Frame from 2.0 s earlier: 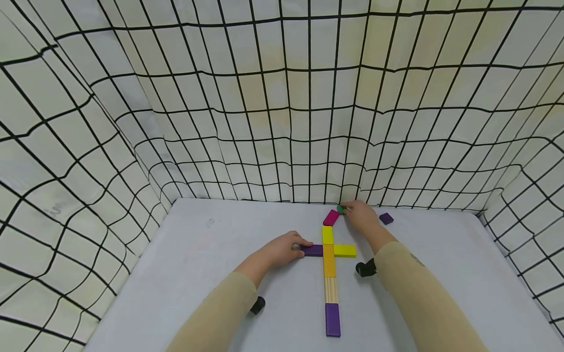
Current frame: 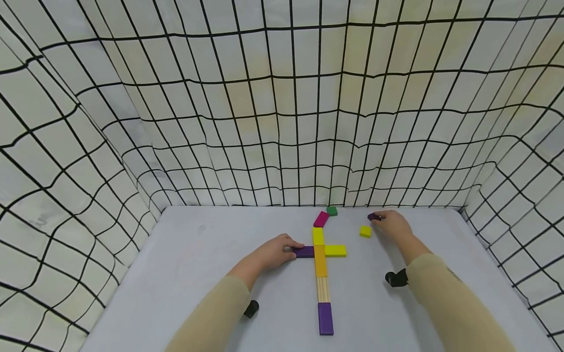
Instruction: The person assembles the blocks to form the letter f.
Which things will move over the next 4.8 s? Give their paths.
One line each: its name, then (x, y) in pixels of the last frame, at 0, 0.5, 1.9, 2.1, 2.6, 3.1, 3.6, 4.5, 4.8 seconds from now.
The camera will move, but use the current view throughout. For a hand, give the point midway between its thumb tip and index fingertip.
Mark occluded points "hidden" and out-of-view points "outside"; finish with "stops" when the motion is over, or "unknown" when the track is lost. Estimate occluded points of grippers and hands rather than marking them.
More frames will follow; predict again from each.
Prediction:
small dark purple square block: (374, 216) (373, 216) (345, 212) stops
right hand: (363, 217) (363, 217) (335, 212) (334, 211) (334, 211) (333, 211) (333, 211) (349, 212) (354, 217)

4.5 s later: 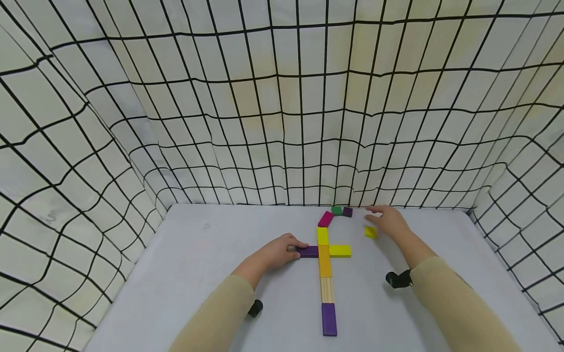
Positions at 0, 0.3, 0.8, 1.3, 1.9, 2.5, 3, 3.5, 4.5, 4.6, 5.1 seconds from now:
small yellow square block: (370, 232) (370, 232) (370, 233) (370, 231) (369, 231) (364, 226) (361, 220) (359, 216) stops
right hand: (354, 212) (359, 218) (359, 230) (360, 231) (358, 229) (354, 225) (351, 219) (350, 216) stops

